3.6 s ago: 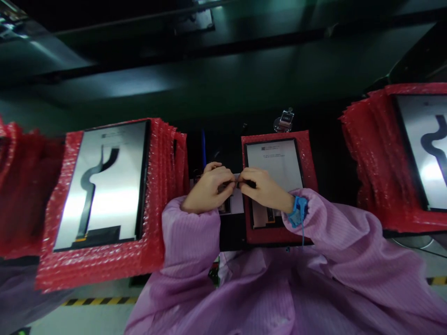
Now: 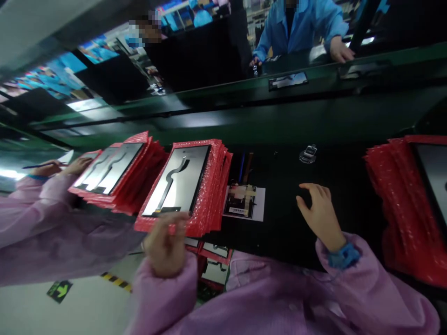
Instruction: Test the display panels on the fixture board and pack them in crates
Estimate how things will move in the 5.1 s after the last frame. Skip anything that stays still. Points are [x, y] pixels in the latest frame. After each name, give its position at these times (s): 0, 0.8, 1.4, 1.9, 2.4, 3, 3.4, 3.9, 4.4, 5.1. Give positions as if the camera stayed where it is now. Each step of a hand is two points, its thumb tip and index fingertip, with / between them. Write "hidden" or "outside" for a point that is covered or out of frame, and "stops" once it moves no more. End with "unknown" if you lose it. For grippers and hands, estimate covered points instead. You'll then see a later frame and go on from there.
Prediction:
display panel with black ribbon cable: [437, 186] [437, 186] outside [305, 221] [296, 209] [294, 205] stops
red bubble wrap sleeve: [430, 191] [430, 191] outside [307, 227] [296, 215] [294, 210] stops
orange flex test cable: [249, 167] [249, 167] [249, 167] [249, 167] [249, 167] [249, 167] [248, 165] [243, 159] [244, 161] [248, 163]
left hand: [181, 218]/[185, 217] [374, 291]/[388, 300] [427, 242]/[420, 236] [291, 237]/[284, 226] [267, 217]/[273, 217] [253, 200]/[256, 195] [253, 171]/[251, 164] [246, 165]/[236, 156] [249, 160]/[248, 158] [249, 160]/[252, 165]
right hand: [299, 196]/[298, 187] outside [413, 274]/[388, 262] [343, 242]/[344, 224] [320, 227]/[320, 213] [317, 224]/[321, 210] [278, 213]/[286, 184] [277, 210]/[286, 183] [282, 213]/[284, 189] [276, 218]/[281, 189]

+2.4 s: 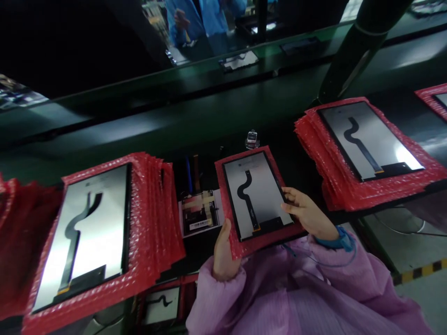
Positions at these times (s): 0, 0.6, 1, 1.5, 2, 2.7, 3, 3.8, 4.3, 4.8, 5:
red bubble wrap sleeve: [258, 201] [255, 197] [254, 193] stops
orange flex test cable: [196, 172] [196, 172] [196, 169] [187, 165] [184, 168] [190, 168] [191, 169] stops
left hand: [231, 217]/[238, 213] [210, 207]/[212, 200] [203, 174]/[199, 166] [193, 171]/[176, 163] [190, 165]/[189, 163] [189, 164]/[197, 169] [190, 165]/[197, 169] [190, 165]/[197, 169] [194, 166]/[199, 166] stops
right hand: [279, 204]/[276, 190] [276, 202]/[276, 188] [242, 206]/[240, 176] [240, 204]/[241, 174] [242, 208]/[237, 182] [242, 212]/[237, 182] [240, 208]/[236, 177] [238, 208]/[234, 184] [244, 193]/[250, 165] [240, 211]/[234, 184] [239, 215]/[230, 192]

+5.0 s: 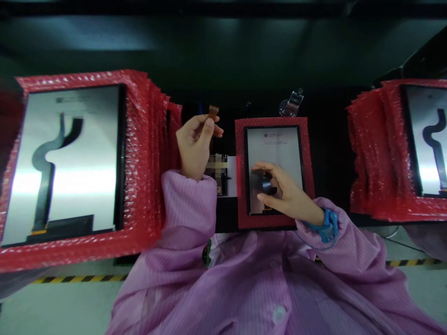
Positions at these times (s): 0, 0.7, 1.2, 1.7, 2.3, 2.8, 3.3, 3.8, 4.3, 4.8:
orange flex test cable: [211, 122] [222, 135] [233, 152] [235, 162] [235, 161] [235, 160] [236, 159] [227, 157] [224, 160] [224, 160]
left hand: [212, 116]/[218, 119] [229, 128]/[230, 135] [238, 149]/[238, 154] [240, 159]/[238, 165] [241, 160]/[238, 165] [245, 162]/[239, 166] [246, 161]/[241, 164] [218, 160]/[223, 156] [226, 193]/[226, 178] [241, 203]/[246, 187]
right hand: [258, 196]/[253, 165] [275, 150]/[257, 152] [254, 164]/[259, 176] [249, 163]/[252, 170] [248, 162]/[252, 169] [248, 161]/[251, 169] [248, 161]/[252, 169] [251, 158]/[250, 167] [282, 141]/[270, 146] [302, 189]/[302, 178]

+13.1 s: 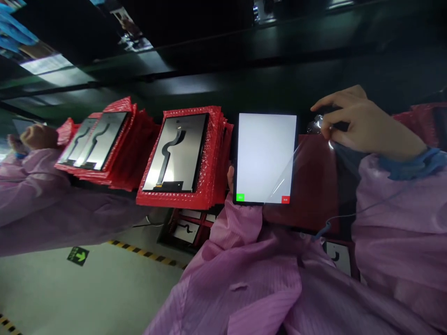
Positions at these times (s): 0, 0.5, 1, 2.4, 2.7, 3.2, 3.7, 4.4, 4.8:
display panel with black ribbon cable: [265, 158] [269, 160] [293, 167] [325, 180] [311, 176] [300, 178] stops
orange flex test cable: hidden hidden hidden hidden [263, 152] [263, 152] [266, 154] [262, 161] [264, 162]
small metal magnifier loupe: [318, 125] [317, 127] [303, 113] [321, 124] stops
left hand: [229, 168]/[254, 156] [235, 165]/[255, 155] [290, 169]/[295, 147] [270, 206]/[276, 190] [266, 200]/[273, 181] [264, 179]/[273, 173] [269, 156]/[271, 157] [263, 166]/[262, 170] [265, 166]/[263, 172]
right hand: [325, 130]/[326, 140] [300, 132]/[302, 129] [298, 111]/[294, 113] [344, 130]/[342, 106] [337, 135]/[338, 116] [313, 142]/[316, 135] [274, 167]/[280, 171] [272, 166]/[274, 170] [271, 169]/[271, 171]

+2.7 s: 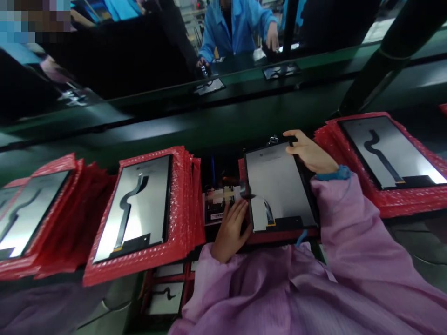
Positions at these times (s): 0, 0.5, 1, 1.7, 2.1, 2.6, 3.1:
display panel with black ribbon cable: [279, 188] [271, 191] stops
left hand: [248, 222]/[249, 202] [240, 202]/[247, 195] [239, 179]/[241, 180] [236, 190]/[236, 194] stops
right hand: [286, 150]/[282, 136] [272, 159]/[273, 153] [246, 188]/[253, 190] [244, 187]/[247, 191] [245, 191]/[245, 193] [244, 190]/[246, 192] [242, 188]/[246, 192]

